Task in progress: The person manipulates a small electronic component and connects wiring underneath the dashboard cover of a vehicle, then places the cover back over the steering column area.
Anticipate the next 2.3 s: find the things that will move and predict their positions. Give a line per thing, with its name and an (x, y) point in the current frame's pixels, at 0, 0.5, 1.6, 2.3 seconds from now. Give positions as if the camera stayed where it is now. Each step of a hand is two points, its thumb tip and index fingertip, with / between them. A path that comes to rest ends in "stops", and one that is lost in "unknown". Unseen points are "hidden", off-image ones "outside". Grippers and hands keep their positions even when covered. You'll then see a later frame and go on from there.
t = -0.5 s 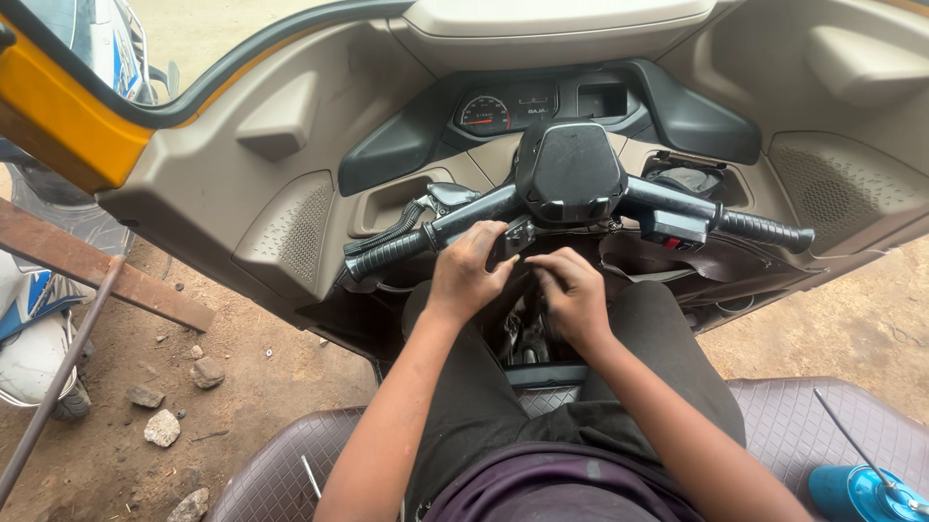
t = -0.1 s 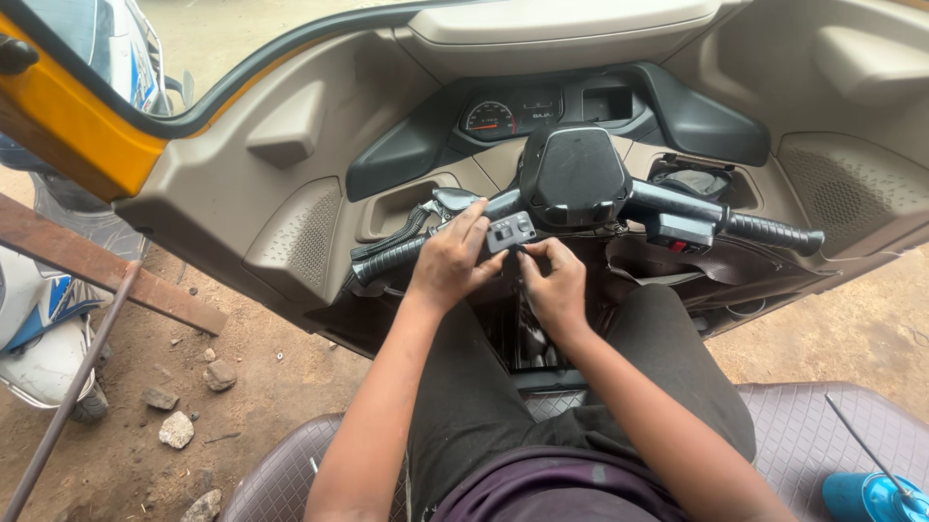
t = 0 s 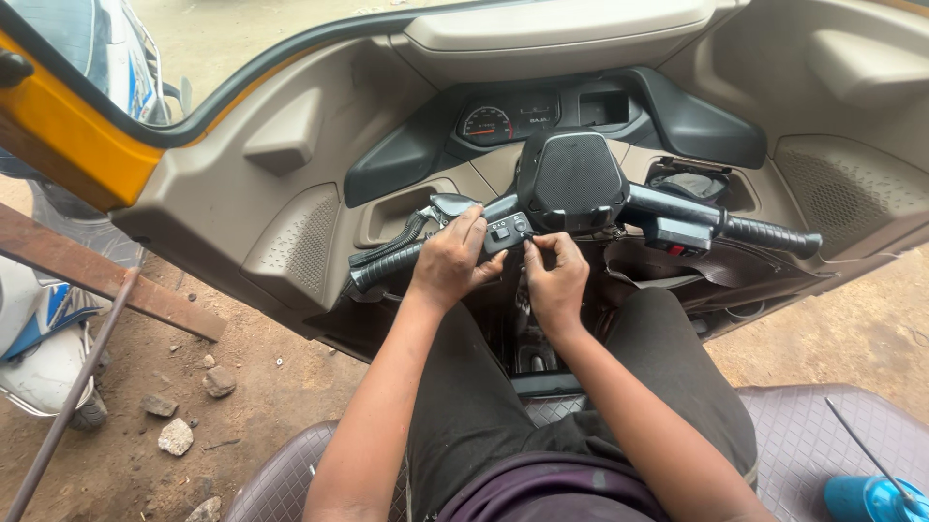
right hand: (527, 244)/(534, 245) (507, 253)/(501, 238) (507, 251)/(504, 239) (519, 250)/(521, 242)

